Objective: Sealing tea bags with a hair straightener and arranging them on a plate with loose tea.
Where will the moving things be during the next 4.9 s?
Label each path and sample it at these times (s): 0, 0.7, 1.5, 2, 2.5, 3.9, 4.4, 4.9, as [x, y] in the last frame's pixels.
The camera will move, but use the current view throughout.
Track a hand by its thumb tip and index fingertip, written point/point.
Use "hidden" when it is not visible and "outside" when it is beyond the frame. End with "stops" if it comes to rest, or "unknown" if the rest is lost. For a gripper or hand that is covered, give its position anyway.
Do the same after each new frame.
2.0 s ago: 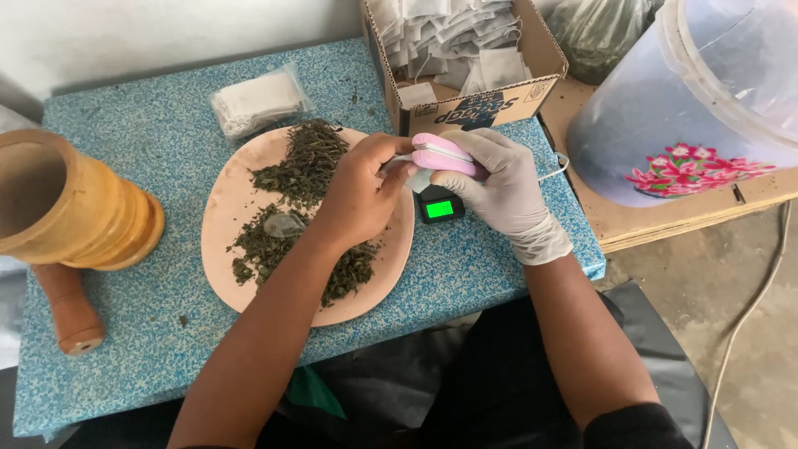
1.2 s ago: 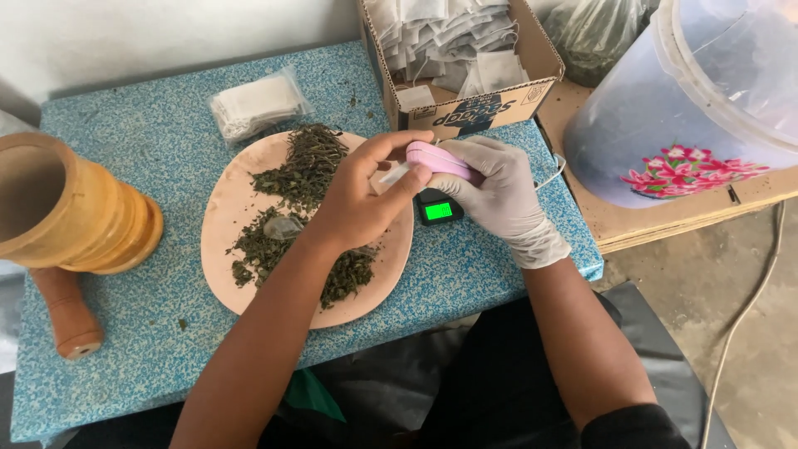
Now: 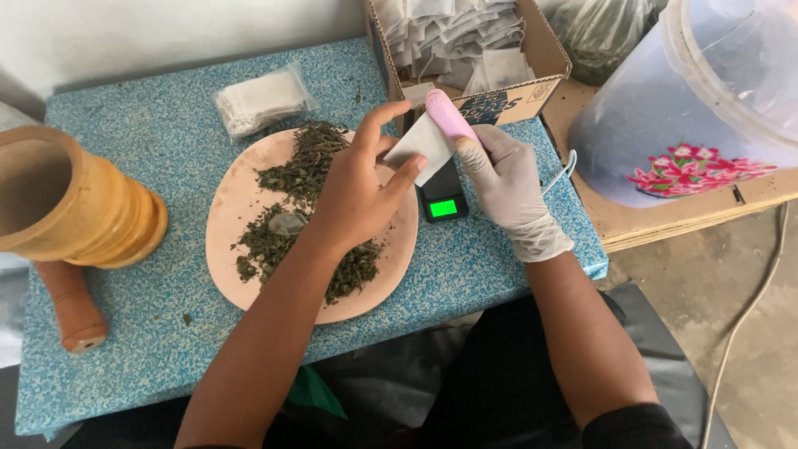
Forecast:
left hand: [421, 162]/[408, 105] [417, 162]/[409, 113] [418, 159]/[415, 145] [415, 160]/[411, 148] [416, 166]/[410, 149] [410, 156]/[407, 135] stops
right hand: [458, 139]/[451, 139] [466, 132]/[458, 168] [468, 130]/[456, 152] [472, 131]/[453, 146] [469, 130]/[455, 140] [475, 128]/[460, 149] [473, 128]/[460, 154] [473, 129]/[459, 158]

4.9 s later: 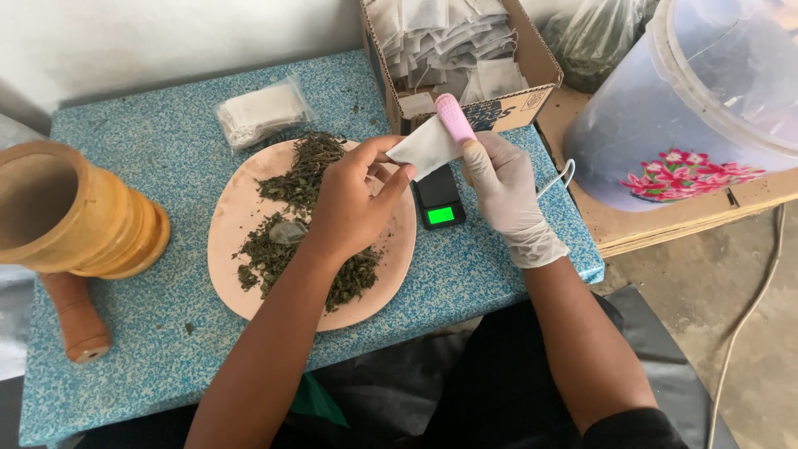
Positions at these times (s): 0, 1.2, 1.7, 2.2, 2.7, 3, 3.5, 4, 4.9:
pink mini hair straightener: [456, 123] [465, 116] [451, 134] [451, 134] [456, 130] [451, 136] stops
white tea bag: [424, 150] [431, 143] [418, 152] [419, 152] [422, 151] [417, 155] [420, 159] [420, 159] [416, 164]
left hand: [405, 168]/[404, 141] [407, 173]/[406, 147] [407, 169]/[404, 148] [410, 174]/[403, 156] [413, 175]/[404, 161] [416, 173]/[404, 156] [419, 175]/[409, 166] [418, 181]/[406, 173] [422, 181]/[409, 172]
right hand: [468, 138]/[455, 166] [471, 136]/[459, 143] [457, 151]/[444, 158] [457, 152]/[445, 157] [458, 147]/[454, 149] [449, 151]/[447, 151] stops

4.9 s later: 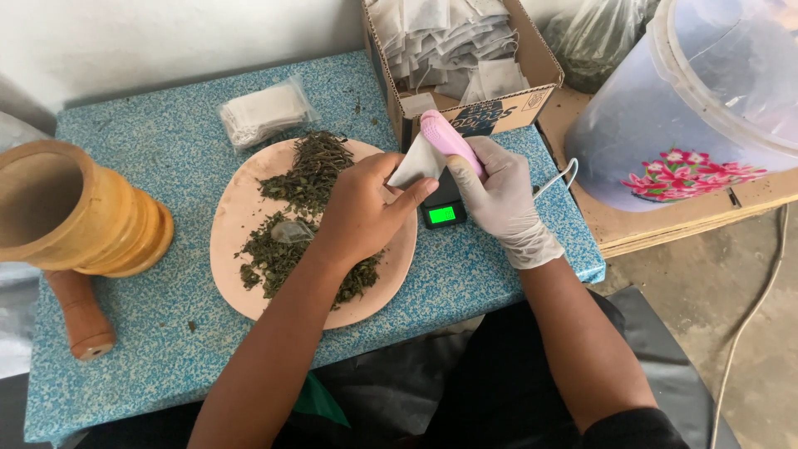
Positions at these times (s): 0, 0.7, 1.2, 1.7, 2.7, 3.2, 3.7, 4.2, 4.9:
pink mini hair straightener: [450, 140] [443, 158] [445, 152] [453, 133] [448, 140] [458, 129] [453, 136] [459, 129] [454, 134]
white tea bag: [418, 163] [401, 165] [410, 167] [422, 156] [416, 163] [425, 151] [421, 159] [427, 152] [424, 158]
left hand: [424, 180]/[411, 171] [410, 168]/[404, 158] [414, 172]/[403, 165] [414, 173]/[403, 166] [413, 170]/[402, 162] [413, 169]/[407, 152] [412, 167]/[410, 150] [408, 169]/[408, 154] [417, 165]/[412, 159]
right hand: [450, 152]/[448, 151] [440, 173]/[434, 166] [445, 164]/[440, 160] [454, 147]/[452, 147] [450, 155]/[447, 157] [465, 143]/[455, 148] [457, 148]/[449, 151] [467, 143]/[456, 147] [461, 146]/[450, 149]

